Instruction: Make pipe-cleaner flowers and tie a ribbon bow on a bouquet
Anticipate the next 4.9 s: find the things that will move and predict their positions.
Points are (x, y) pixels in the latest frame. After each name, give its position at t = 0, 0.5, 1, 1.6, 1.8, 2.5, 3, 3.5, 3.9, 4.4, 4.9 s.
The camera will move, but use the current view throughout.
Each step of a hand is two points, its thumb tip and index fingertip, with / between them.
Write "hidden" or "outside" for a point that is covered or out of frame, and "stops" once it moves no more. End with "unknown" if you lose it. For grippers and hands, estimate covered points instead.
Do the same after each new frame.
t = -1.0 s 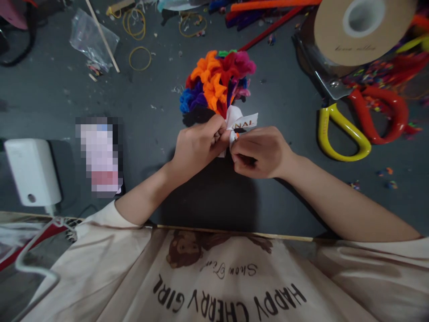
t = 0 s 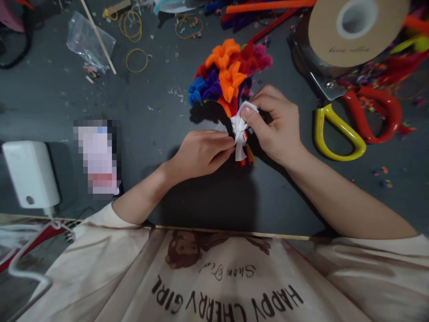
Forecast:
pipe-cleaner flower bouquet with white ribbon bow: (231, 94) (235, 93) (227, 82) (224, 81) (215, 91) (207, 95) (212, 92) (215, 101) (216, 96) (214, 82) (219, 81)
left hand: (232, 148)/(221, 157) (233, 149)/(220, 159) (227, 129)/(223, 139) (224, 125)/(223, 125) (223, 129)/(224, 129) (226, 131)/(226, 125) (230, 136)/(221, 137) (229, 143)/(224, 147) (229, 139)/(219, 146) (221, 121)/(217, 115) (220, 123)/(223, 120)
right hand: (242, 109)/(244, 124) (247, 104)/(246, 122) (232, 128)/(234, 112) (228, 130)/(230, 113) (226, 133)/(225, 118) (230, 120)/(228, 119) (235, 109)/(235, 110) (231, 110)/(235, 117) (234, 109)/(235, 114) (228, 123)/(227, 128) (234, 118)/(236, 120)

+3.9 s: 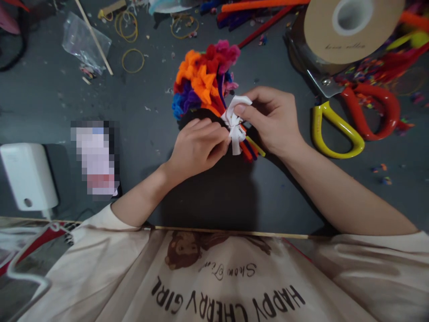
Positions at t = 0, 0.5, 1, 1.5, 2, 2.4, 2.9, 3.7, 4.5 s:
pipe-cleaner flower bouquet with white ribbon bow: (212, 95) (211, 81) (216, 80) (228, 77) (232, 85) (219, 71) (216, 80) (212, 78) (216, 74)
left hand: (227, 138)/(217, 146) (219, 120)/(214, 114) (218, 122)/(220, 119) (224, 132)/(220, 134) (225, 142)/(222, 148) (216, 127)/(212, 134) (218, 122)/(215, 123) (216, 130)/(223, 127) (220, 133)/(228, 130)
right hand: (231, 108)/(233, 113) (225, 122)/(224, 127) (232, 116)/(234, 119) (240, 99)/(241, 111) (241, 101)/(245, 114) (226, 128)/(230, 101) (219, 139)/(219, 104) (218, 146)/(225, 112) (223, 148)/(225, 109)

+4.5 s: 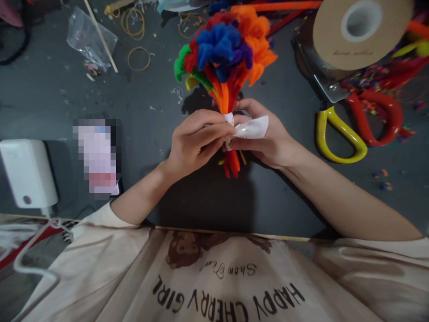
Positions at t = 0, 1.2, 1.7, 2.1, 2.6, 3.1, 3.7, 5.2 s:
pipe-cleaner flower bouquet with white ribbon bow: (225, 76) (229, 95) (232, 100) (223, 95) (223, 95) (222, 91) (205, 73) (252, 68)
left hand: (226, 135)/(235, 132) (226, 124)/(223, 123) (235, 130)/(217, 127) (227, 117)/(212, 118) (228, 121)/(214, 123) (225, 111)/(216, 115) (208, 96)/(208, 100) (224, 127)/(224, 123)
right hand: (228, 150)/(232, 111) (218, 152)/(221, 145) (258, 112)/(266, 90) (256, 113)/(257, 107) (249, 127)/(250, 95) (271, 110)/(288, 57) (211, 147)/(210, 150) (209, 149)/(216, 148)

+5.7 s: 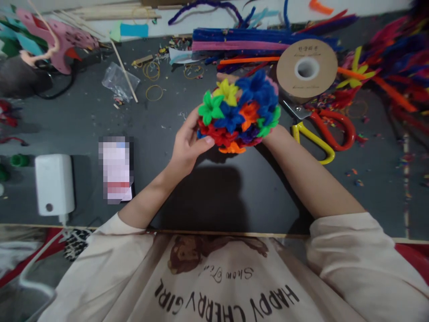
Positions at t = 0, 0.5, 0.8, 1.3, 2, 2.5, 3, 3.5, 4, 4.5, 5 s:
pipe-cleaner flower bouquet with white ribbon bow: (238, 113) (235, 112) (219, 107) (207, 114) (217, 118) hidden hidden hidden hidden hidden hidden
red pipe cleaner: (261, 65) (261, 65) (261, 65) (261, 65) (261, 65) (261, 65) (247, 79) (249, 103) (242, 141) (241, 126) (277, 127)
left hand: (214, 142)/(214, 112) (211, 129)/(211, 110) (214, 132)/(201, 103) (180, 117)/(192, 116) (217, 126)/(215, 132) (212, 126)/(219, 119) (210, 126)/(218, 121) (217, 138)/(220, 135) (169, 122)/(174, 119) (185, 125)/(193, 124) (213, 136)/(217, 130)

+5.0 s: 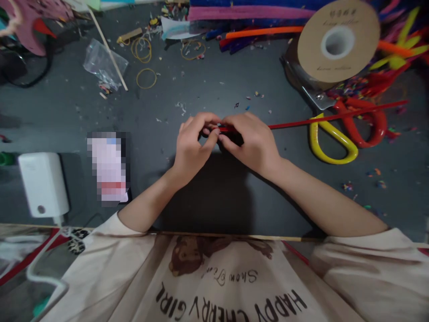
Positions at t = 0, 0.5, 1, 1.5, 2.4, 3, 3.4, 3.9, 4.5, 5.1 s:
red pipe cleaner: (298, 123) (291, 124) (296, 123) (302, 122) (299, 123) (289, 121) (287, 118) stops
left hand: (216, 131)/(220, 124) (204, 122)/(210, 120) (213, 126)/(217, 128) (213, 130)/(216, 127) (215, 124)/(215, 137) (214, 120)/(211, 134) (224, 133)/(226, 123) (221, 126)/(222, 125) (220, 129)/(223, 124) (221, 134)/(219, 146)
right hand: (222, 135)/(218, 128) (226, 129)/(227, 131) (224, 129)/(231, 133) (229, 127)/(230, 133) (229, 134)/(227, 140) (220, 141)/(223, 126) (229, 130)/(223, 127) (230, 127)/(227, 129) (231, 127)/(229, 132) (228, 135)/(225, 138)

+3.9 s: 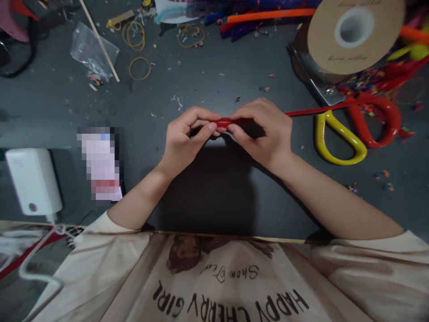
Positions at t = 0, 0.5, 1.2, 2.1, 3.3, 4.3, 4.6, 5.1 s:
red pipe cleaner: (294, 114) (292, 113) (292, 112) (292, 121) (292, 123) (287, 125) (288, 126) (293, 122)
left hand: (219, 122)/(220, 120) (217, 125)/(221, 120) (219, 130)/(216, 143) (214, 128)/(211, 142) (215, 131)/(210, 146) (215, 131)/(214, 144) (215, 128)/(215, 140) (214, 122)/(219, 125)
right hand: (229, 123)/(226, 125) (230, 123)/(227, 128) (226, 131)/(223, 135) (220, 139)/(230, 150) (221, 133)/(224, 139) (225, 149)/(224, 154) (225, 145)/(224, 152) (231, 124)/(228, 131)

